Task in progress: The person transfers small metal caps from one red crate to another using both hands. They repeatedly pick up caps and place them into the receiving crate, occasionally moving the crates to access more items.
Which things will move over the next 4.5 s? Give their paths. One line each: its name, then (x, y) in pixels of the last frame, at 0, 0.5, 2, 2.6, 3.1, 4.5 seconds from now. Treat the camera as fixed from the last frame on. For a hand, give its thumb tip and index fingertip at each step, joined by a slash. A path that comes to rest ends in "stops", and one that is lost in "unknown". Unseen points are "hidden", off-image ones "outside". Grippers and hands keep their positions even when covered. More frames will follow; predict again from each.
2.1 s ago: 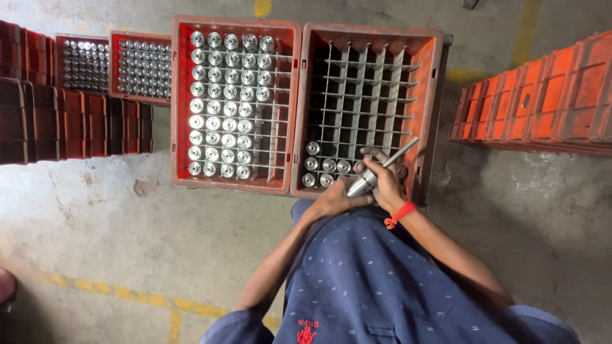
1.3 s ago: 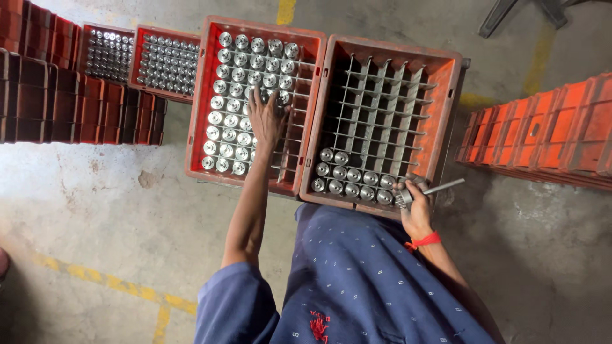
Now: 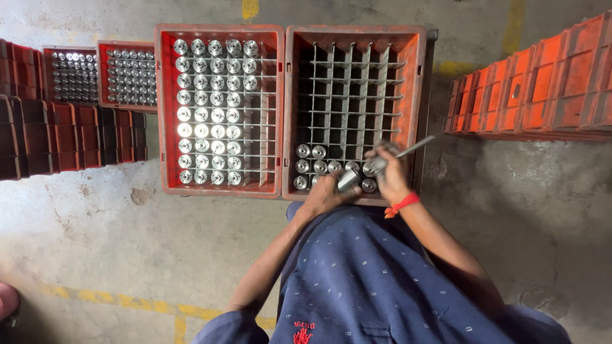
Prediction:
metal gauge tool with long rod handle: (394, 158) (418, 170) (391, 164) (418, 172) (411, 183) (433, 164)
shiny metal cap: (348, 180) (336, 152) stops
shiny metal cap: (251, 82) (251, 82) (355, 185) (353, 152) stops
shiny metal cap: (250, 66) (250, 66) (250, 66) (250, 66) (247, 67) (374, 156)
left hand: (359, 193)/(348, 175) (279, 133)/(284, 123) (364, 198)/(355, 178) (264, 101)/(264, 79) (261, 74)/(241, 58) (357, 171)/(374, 153)
right hand: (379, 147)/(377, 143) (402, 158)/(403, 154) (378, 156)/(377, 150) (402, 162)/(401, 156) (398, 173)/(396, 168) (421, 153)/(420, 147)

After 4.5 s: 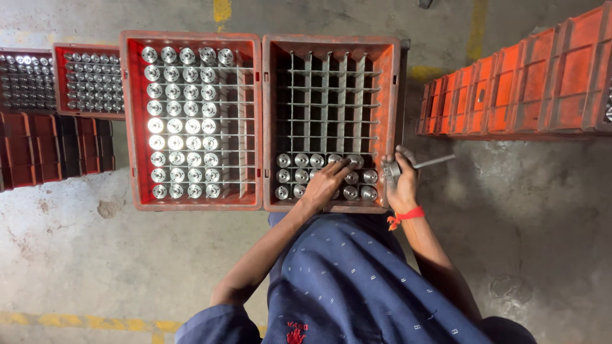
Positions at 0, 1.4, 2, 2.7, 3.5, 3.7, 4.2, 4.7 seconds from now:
metal gauge tool with long rod handle: (409, 167) (363, 173) (421, 162) (390, 171) (364, 166) (360, 173) (385, 161) (384, 170)
shiny metal cap: (226, 56) (335, 193) (369, 162) stops
shiny metal cap: (212, 175) (212, 175) (212, 175) (217, 168) (333, 191) (338, 195) (287, 146) (285, 144)
left hand: (338, 177)/(354, 159) (342, 203)/(338, 182) (350, 183)/(371, 156) (232, 165)/(219, 162) (344, 198)/(337, 183) (348, 206)/(341, 192) (287, 161)/(290, 135) (225, 179)/(210, 173)
right hand: (398, 157)/(397, 151) (346, 164)/(344, 160) (408, 151)/(409, 145) (374, 165)/(373, 161) (344, 159)/(343, 155) (340, 168)/(337, 164) (370, 152)/(369, 146) (368, 163)/(366, 159)

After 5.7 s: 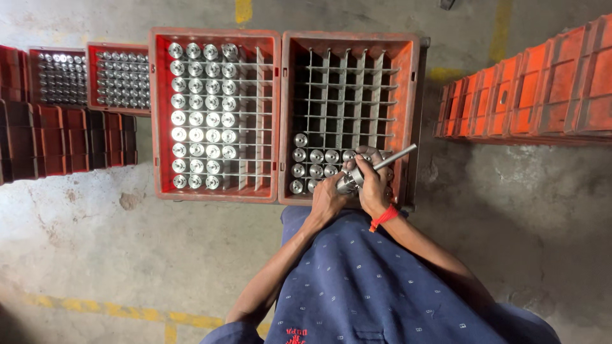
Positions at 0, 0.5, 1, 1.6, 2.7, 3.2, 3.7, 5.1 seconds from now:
metal gauge tool with long rod handle: (376, 167) (373, 165) (406, 165) (402, 193) (416, 162) (422, 177) (394, 177) (430, 156)
shiny metal cap: (345, 184) (347, 187) (318, 140) stops
shiny metal cap: (229, 151) (229, 151) (229, 151) (228, 154) (373, 194) (333, 141) stops
shiny metal cap: (229, 136) (229, 136) (229, 136) (229, 136) (229, 136) (229, 136) (230, 136) (352, 144)
left hand: (349, 193)/(348, 174) (358, 201)/(348, 180) (303, 161)/(309, 142) (244, 162)/(226, 150) (382, 199)/(364, 183) (316, 151)/(321, 138) (248, 139)/(233, 125) (336, 161)/(346, 134)
right hand: (358, 157)/(359, 151) (356, 160)/(354, 155) (392, 155)/(393, 148) (388, 184)/(387, 180) (398, 157)/(395, 151) (409, 166)/(408, 161) (380, 168)/(379, 164) (417, 144)/(416, 139)

